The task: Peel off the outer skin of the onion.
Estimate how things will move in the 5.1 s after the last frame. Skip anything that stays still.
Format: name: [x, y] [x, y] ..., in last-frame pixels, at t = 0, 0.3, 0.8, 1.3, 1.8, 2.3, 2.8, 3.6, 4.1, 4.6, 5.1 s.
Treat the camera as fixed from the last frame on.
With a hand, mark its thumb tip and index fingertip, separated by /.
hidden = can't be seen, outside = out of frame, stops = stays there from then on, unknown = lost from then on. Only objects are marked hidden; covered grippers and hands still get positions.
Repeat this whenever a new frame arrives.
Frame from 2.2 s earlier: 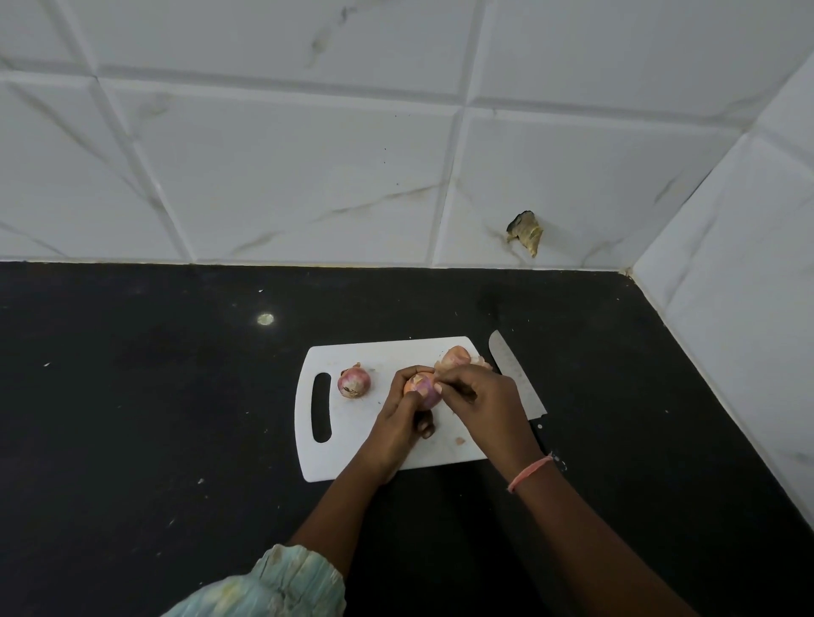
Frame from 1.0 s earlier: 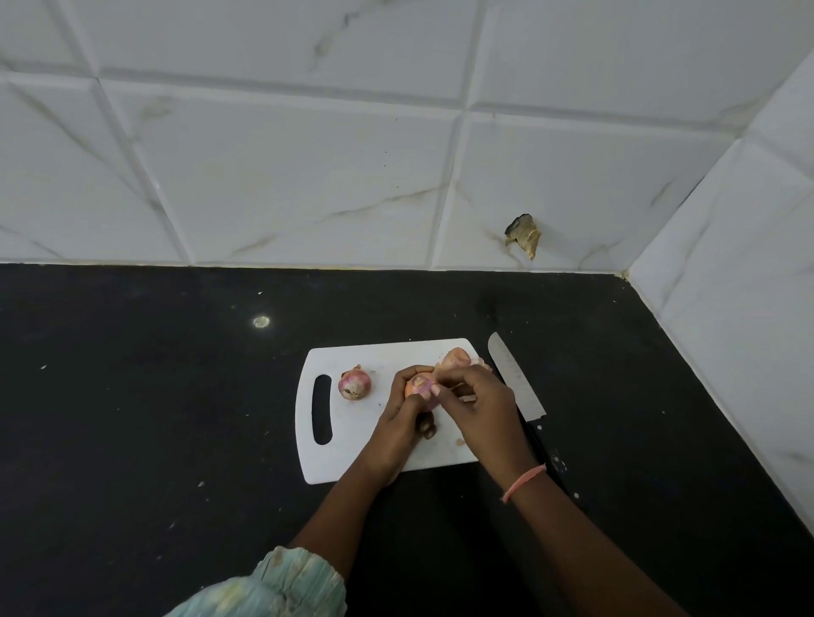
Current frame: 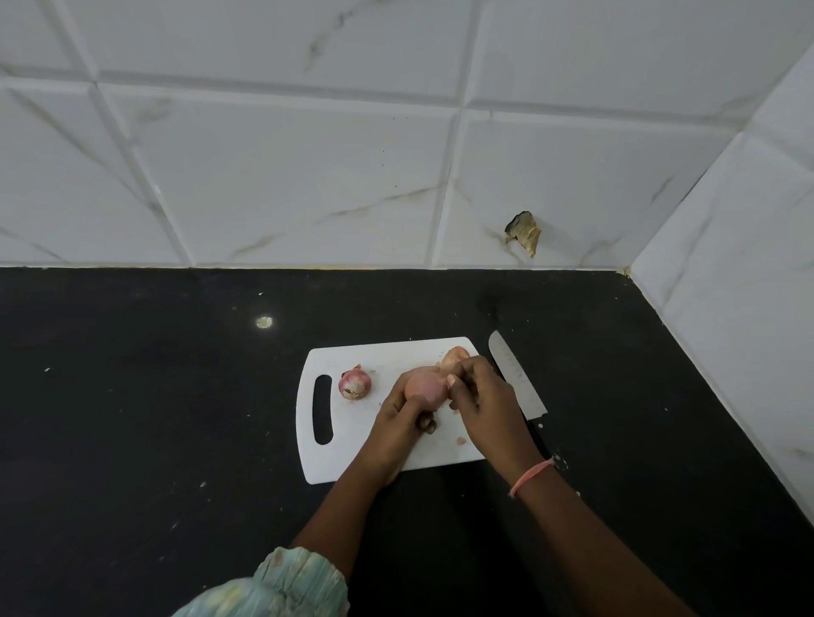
left hand: [432, 392]/[441, 374] [430, 390]/[434, 371] [420, 400]/[439, 379] [425, 390]/[431, 370] [424, 395]/[437, 375] [418, 373]/[427, 377] [427, 373]/[445, 386] [427, 376]/[442, 389] [425, 380]/[439, 389] [409, 371]/[436, 391] [408, 364]/[454, 391]
right hand: [452, 376]/[451, 376] [436, 382]/[441, 372] [448, 379]/[450, 376] [454, 377]/[454, 374] [481, 375]/[485, 372] [430, 392]/[436, 375] [437, 381]/[440, 377] [437, 384]/[441, 375] [438, 383]/[439, 387] [467, 375]/[448, 383] [426, 397]/[416, 379]

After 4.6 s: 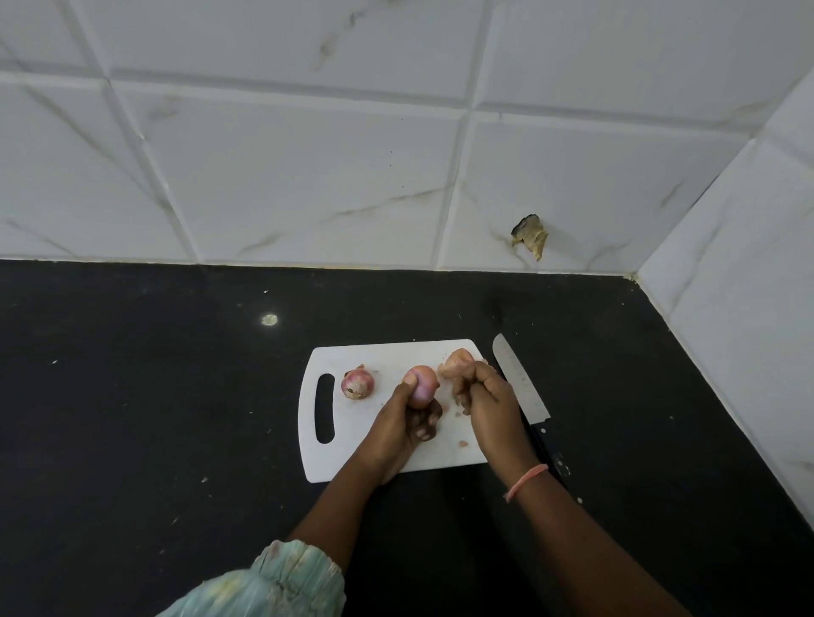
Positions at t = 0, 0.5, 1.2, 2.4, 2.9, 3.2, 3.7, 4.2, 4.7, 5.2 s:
left hand: [412, 372]/[439, 393] [411, 365]/[457, 393] [422, 373]/[441, 394] [419, 380]/[445, 387] [428, 377]/[440, 374] [429, 383]/[431, 369] [430, 380]/[425, 366] [440, 404]/[425, 376] stops
right hand: [470, 377]/[451, 385] [428, 399]/[419, 380] [443, 393]/[439, 386] [438, 392]/[436, 384] [435, 386]/[435, 382] [438, 382]/[438, 385] [438, 380]/[436, 378] [444, 391]/[442, 383] [446, 385]/[447, 389] [455, 385]/[448, 376]

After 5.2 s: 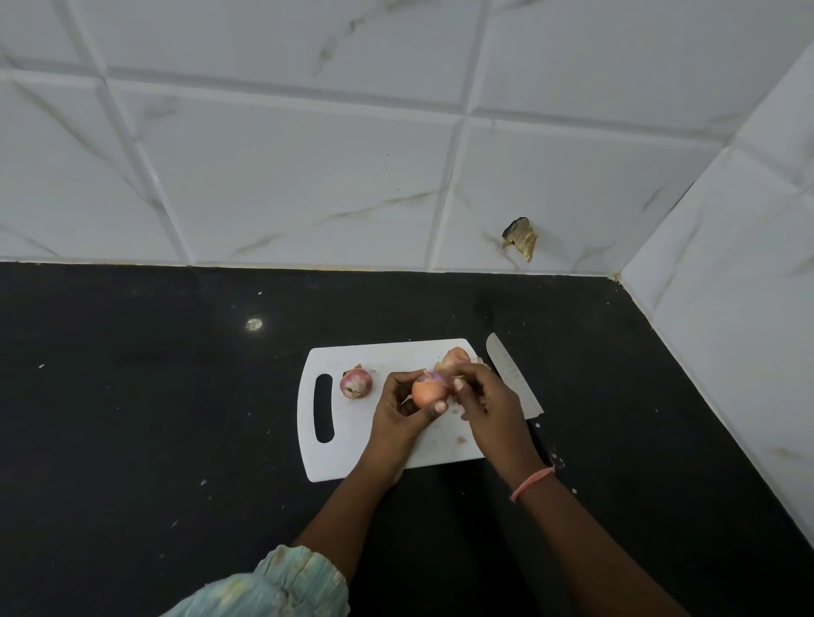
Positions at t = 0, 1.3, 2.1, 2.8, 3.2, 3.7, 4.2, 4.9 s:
left hand: [444, 404]/[425, 379] [402, 357]/[438, 396] [439, 362]/[449, 419] [443, 382]/[433, 395] [429, 376]/[444, 414] [430, 379]/[444, 401] [425, 378]/[438, 409] [424, 372]/[435, 391]
right hand: [454, 381]/[447, 373] [432, 394]/[427, 380] [449, 393]/[444, 379] [447, 388]/[452, 391] [452, 383]/[453, 384] [446, 386]/[443, 381] [476, 387]/[458, 371] [434, 380]/[435, 382]

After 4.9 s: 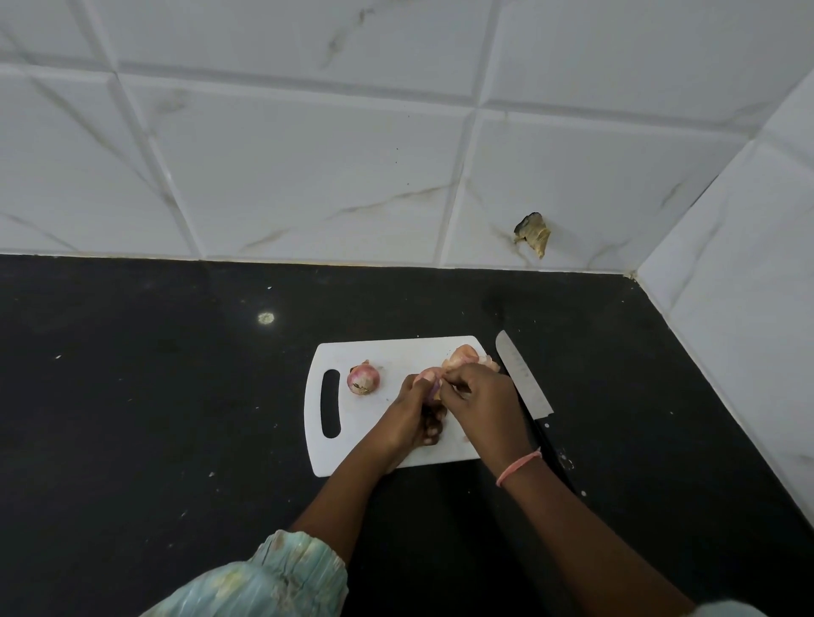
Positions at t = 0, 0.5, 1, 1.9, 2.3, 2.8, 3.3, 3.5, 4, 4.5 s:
left hand: [431, 370]/[443, 389] [432, 371]/[444, 388] [437, 372]/[446, 392] [423, 377]/[437, 397] [433, 383]/[445, 389] [440, 391]/[447, 392] [440, 384]/[446, 391] [440, 385]/[448, 393] [427, 370]/[461, 390] [425, 378]/[450, 392]
right hand: [441, 378]/[442, 380] [443, 383]/[446, 375] [444, 378]/[451, 380] [497, 386]/[482, 388] [442, 388]/[438, 373] [449, 393]/[450, 387] [445, 389]/[452, 392] [451, 384]/[453, 381] [441, 387]/[451, 369] [446, 383]/[445, 377]

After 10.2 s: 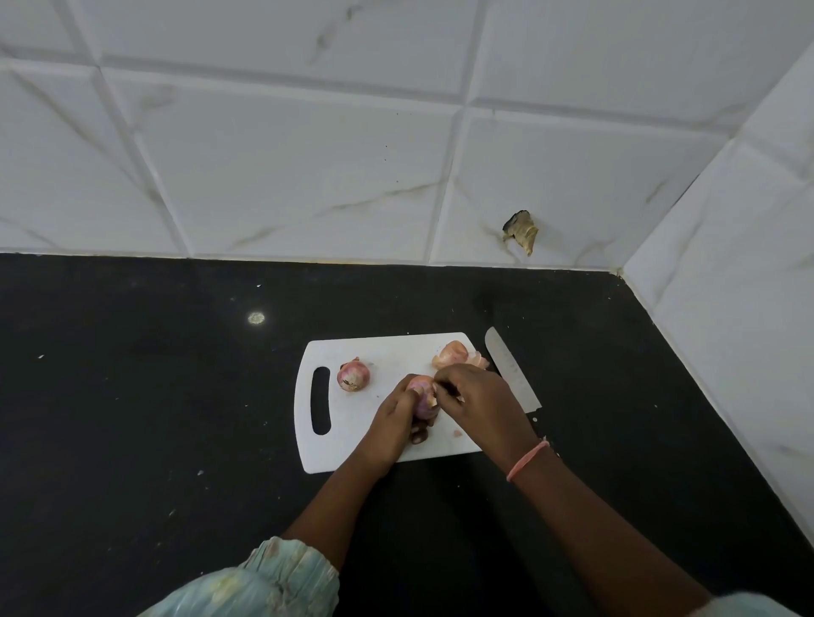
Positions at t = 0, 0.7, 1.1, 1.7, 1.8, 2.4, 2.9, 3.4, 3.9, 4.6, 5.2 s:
left hand: [416, 386]/[438, 398] [410, 384]/[439, 385] [422, 374]/[441, 379] [416, 374]/[437, 387] [415, 375]/[436, 388] [415, 374]/[435, 387] [416, 376]/[436, 387] [416, 378]/[437, 381] [420, 383]/[439, 383] [412, 384]/[439, 383] [413, 379]/[429, 379]
right hand: [436, 384]/[434, 383] [467, 388]/[473, 384] [438, 382]/[438, 371] [435, 385]/[435, 375] [437, 384]/[435, 378] [432, 384]/[431, 379] [431, 385]/[435, 381] [433, 391]/[437, 380] [439, 388]/[441, 388] [481, 395]/[482, 391] [430, 394]/[437, 390]

